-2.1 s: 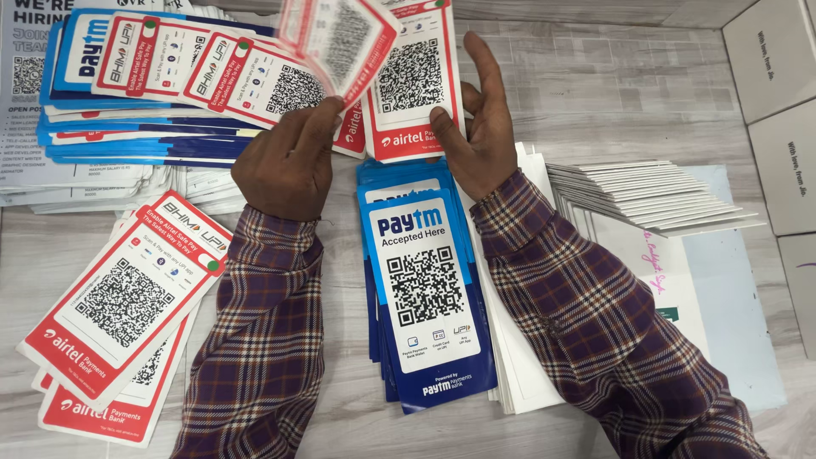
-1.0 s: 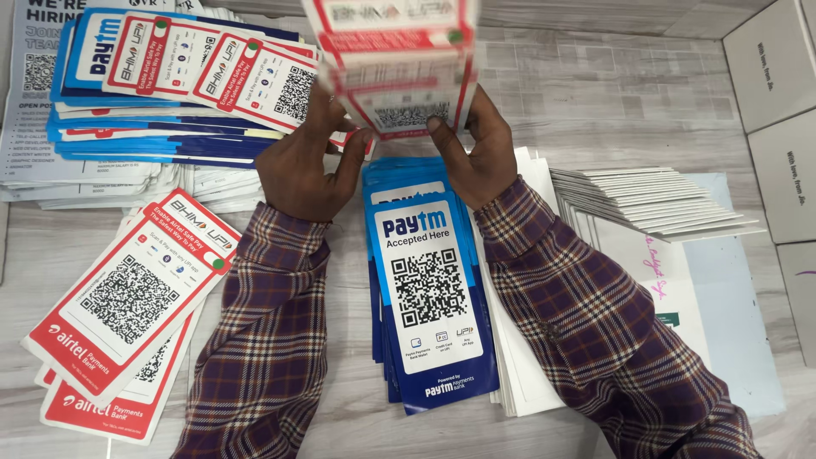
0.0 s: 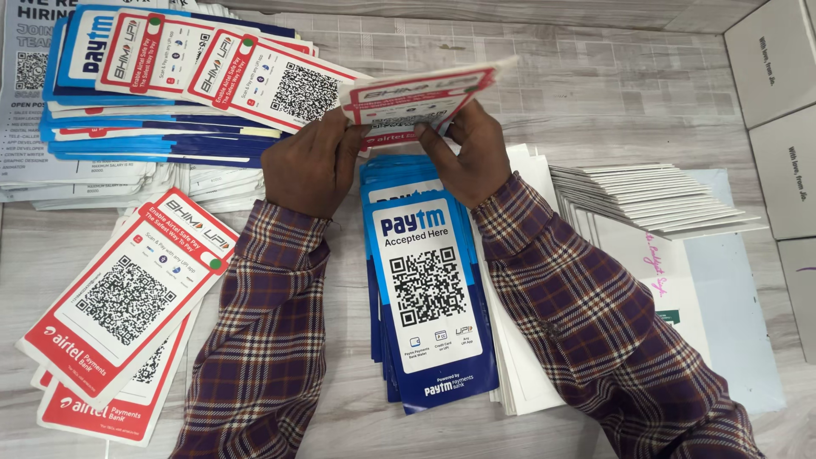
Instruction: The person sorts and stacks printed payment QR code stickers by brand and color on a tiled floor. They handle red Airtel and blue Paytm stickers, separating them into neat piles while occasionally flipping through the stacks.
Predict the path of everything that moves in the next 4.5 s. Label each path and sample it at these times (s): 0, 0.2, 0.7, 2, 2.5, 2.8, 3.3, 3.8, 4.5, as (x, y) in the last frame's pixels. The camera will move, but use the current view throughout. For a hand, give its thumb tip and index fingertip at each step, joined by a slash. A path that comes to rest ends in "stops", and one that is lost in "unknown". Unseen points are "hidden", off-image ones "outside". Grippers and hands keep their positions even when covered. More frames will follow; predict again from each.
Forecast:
bunch of red Airtel QR stickers: (418, 105) (398, 118) (405, 71) (442, 99) (272, 225) (195, 242) (140, 303) stops
red Airtel QR sticker: (281, 87) (281, 87) (281, 87) (281, 87) (281, 87) (281, 87) (281, 87) (296, 85) (362, 24)
red Airtel QR sticker: (171, 56) (171, 56) (171, 56) (171, 56) (171, 56) (171, 56) (171, 56) (171, 56) (212, 59)
left hand: (359, 126)/(346, 128) (353, 127)/(339, 130) (346, 125)/(340, 102) (364, 126)/(360, 134) (378, 137)/(361, 140) (377, 139)/(360, 142) (378, 134)/(362, 137) (377, 145)/(365, 138) (322, 113)/(282, 78)
right hand: (420, 131)/(425, 109) (414, 133)/(411, 124) (420, 121)/(427, 93) (484, 73)/(502, 41) (305, 161)/(323, 117) (213, 199)/(220, 160) (213, 230)/(177, 188) (349, 103)/(355, 46) (396, 45)/(399, 44)

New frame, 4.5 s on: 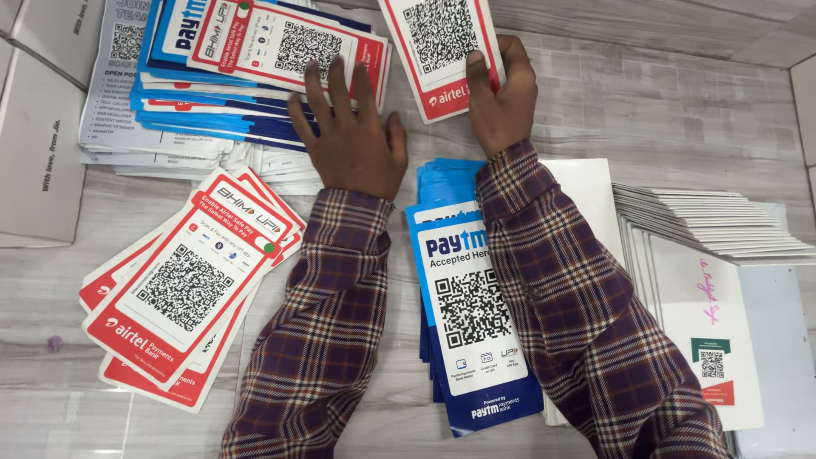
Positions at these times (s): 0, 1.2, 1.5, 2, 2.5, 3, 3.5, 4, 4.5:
red Airtel QR sticker: (440, 28) (411, 56) (400, 71) (406, 70) (405, 53) (437, 50) (469, 76) (460, 53) (467, 89)
red Airtel QR sticker: (291, 48) (350, 54) (341, 51) (343, 47) hidden hidden hidden hidden hidden
left hand: (393, 113)/(360, 74) (432, 131)/(379, 68) (433, 133)/(381, 68) (431, 132)/(384, 70) (433, 124)/(378, 53) (409, 108)/(381, 66) (426, 117)/(412, 81) (421, 117)/(408, 77) (398, 124)/(401, 81)
right hand: (475, 52)/(476, 52) (447, 103)/(455, 58) (433, 118)/(450, 69) (425, 115)/(449, 87) (433, 93)/(446, 67) (479, 92)/(484, 53) (482, 111)/(489, 82) (485, 100)/(497, 70) (529, 80)/(544, 44)

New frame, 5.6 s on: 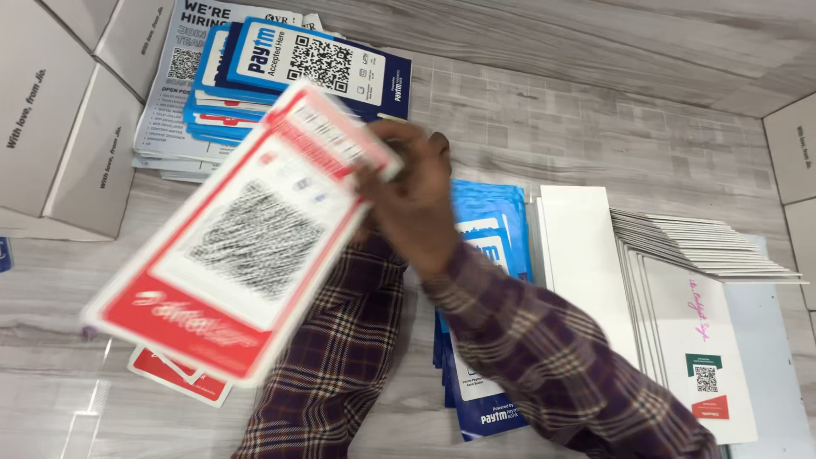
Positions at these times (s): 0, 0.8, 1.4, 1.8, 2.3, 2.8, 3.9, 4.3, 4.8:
red Airtel QR sticker: (252, 232) (236, 261) stops
bunch of blue Paytm QR stickers: (324, 65) (319, 68) (327, 53) (362, 32) (405, 96) (449, 83) (479, 84) (502, 133) (488, 77)
left hand: (444, 161)/(432, 162) (442, 170)/(429, 164) (443, 187)/(430, 177) (450, 157)/(436, 144) (447, 130)/(428, 149) (452, 131)/(439, 139) (453, 138)/(433, 153) (466, 147)/(460, 134) (441, 128)/(425, 146)
right hand: (357, 171)/(366, 135) (378, 131)/(364, 68) (393, 111)/(378, 84) (453, 82)/(441, 50) (494, 156)/(473, 137) (493, 135)/(536, 83) (515, 128)/(515, 116) (507, 133)/(522, 104) (530, 122)/(534, 107)

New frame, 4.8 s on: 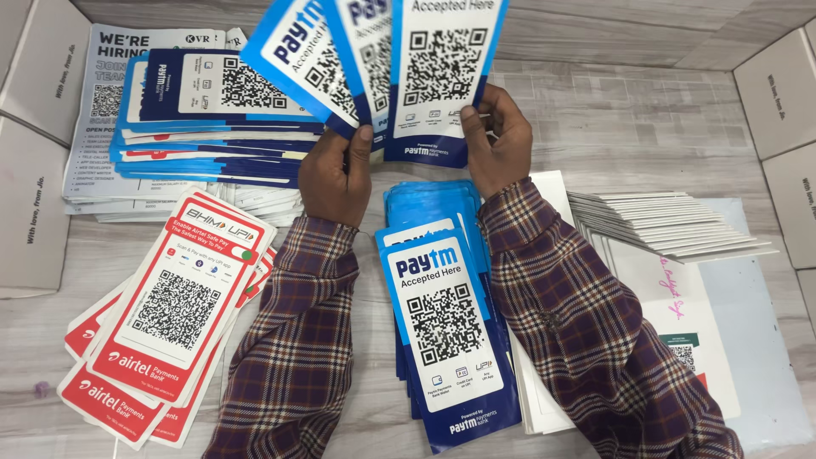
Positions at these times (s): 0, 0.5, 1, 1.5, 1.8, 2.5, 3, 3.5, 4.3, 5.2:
bunch of blue Paytm QR stickers: (414, 66) (412, 69) (434, 108) (432, 123) (413, 91) (431, 111) (428, 79) (446, 103) (455, 126) (463, 216)
left hand: (368, 129)/(360, 148) (377, 138)/(375, 128) (374, 167)/(363, 145) (385, 153)/(371, 118) (375, 139)/(350, 101) (378, 140)/(355, 99) (374, 137)/(360, 102) (414, 179)/(415, 153) (410, 285)/(379, 220) (401, 270)/(398, 231)
right hand: (465, 107)/(467, 91) (453, 118)/(465, 86) (448, 127)/(455, 109) (437, 136)/(441, 119) (430, 138)/(435, 127) (432, 137)/(435, 127) (433, 130)/(439, 102) (465, 105)/(473, 84) (477, 117)/(492, 81) (472, 211)/(483, 159)

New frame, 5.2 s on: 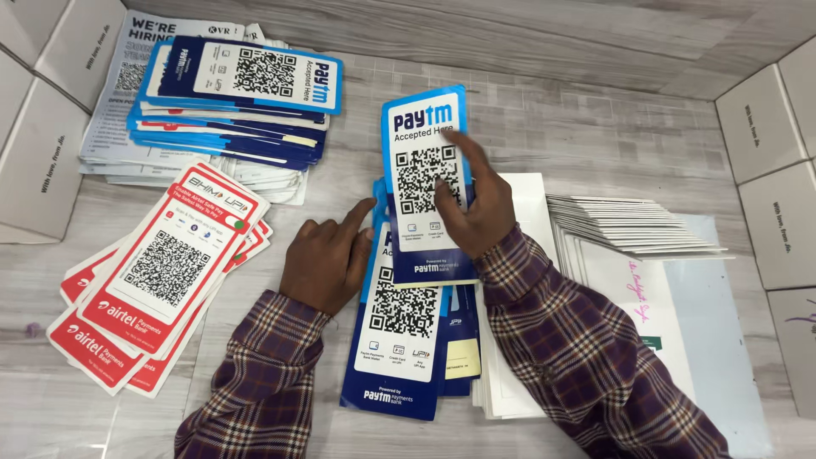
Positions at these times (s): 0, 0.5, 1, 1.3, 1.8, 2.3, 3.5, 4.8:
bunch of blue Paytm QR stickers: (430, 185) (414, 209) (407, 208) (415, 214) (422, 239) (414, 254) (417, 280) (421, 279)
stack of blue Paytm QR stickers: (405, 312) (403, 327) (399, 330) (395, 336) (397, 346) (404, 361) hidden hidden
left hand: (370, 233)/(370, 197) (396, 258)/(382, 201) (398, 267)/(395, 220) (400, 274)/(398, 225) (394, 404)/(383, 282) (417, 420)/(392, 311) (447, 381)/(426, 316) (347, 118)/(309, 76)
right hand: (438, 181)/(450, 131) (422, 181)/(423, 159) (415, 205)/(422, 155) (432, 170)/(459, 114) (445, 181)/(446, 140) (437, 184)/(439, 164) (434, 197)/(435, 193) (427, 183)/(440, 186)

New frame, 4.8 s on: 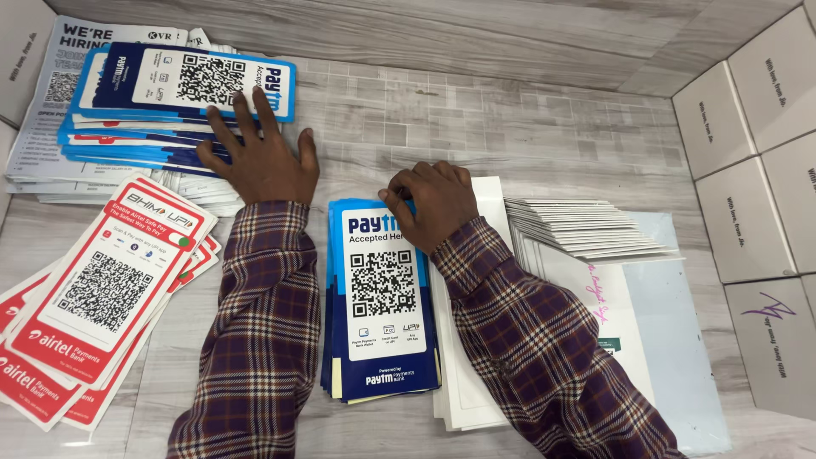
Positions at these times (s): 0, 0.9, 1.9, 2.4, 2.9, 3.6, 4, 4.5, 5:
blue Paytm QR sticker: (198, 80) (239, 117) (382, 111) (400, 107) (440, 96) (422, 103) (451, 90) (410, 107) (385, 119)
blue Paytm QR sticker: hidden (184, 78) (187, 83) (244, 95) (280, 101) (287, 104) (277, 61) (292, 63) (344, 65)
left hand: (300, 129)/(256, 87) (295, 110)/(286, 112) (312, 118)/(295, 89) (314, 135)/(307, 124) (336, 148)/(324, 123) (315, 137)/(303, 129) (294, 117)/(289, 97) (278, 113)/(234, 65) (278, 122)/(302, 103)
right hand: (383, 195)/(398, 196) (381, 192)/(389, 183) (424, 146)/(423, 149) (437, 138)/(435, 140) (463, 129)/(456, 129) (460, 132)/(448, 138) (503, 136)/(486, 125) (473, 132)/(459, 117) (456, 130)/(446, 123)

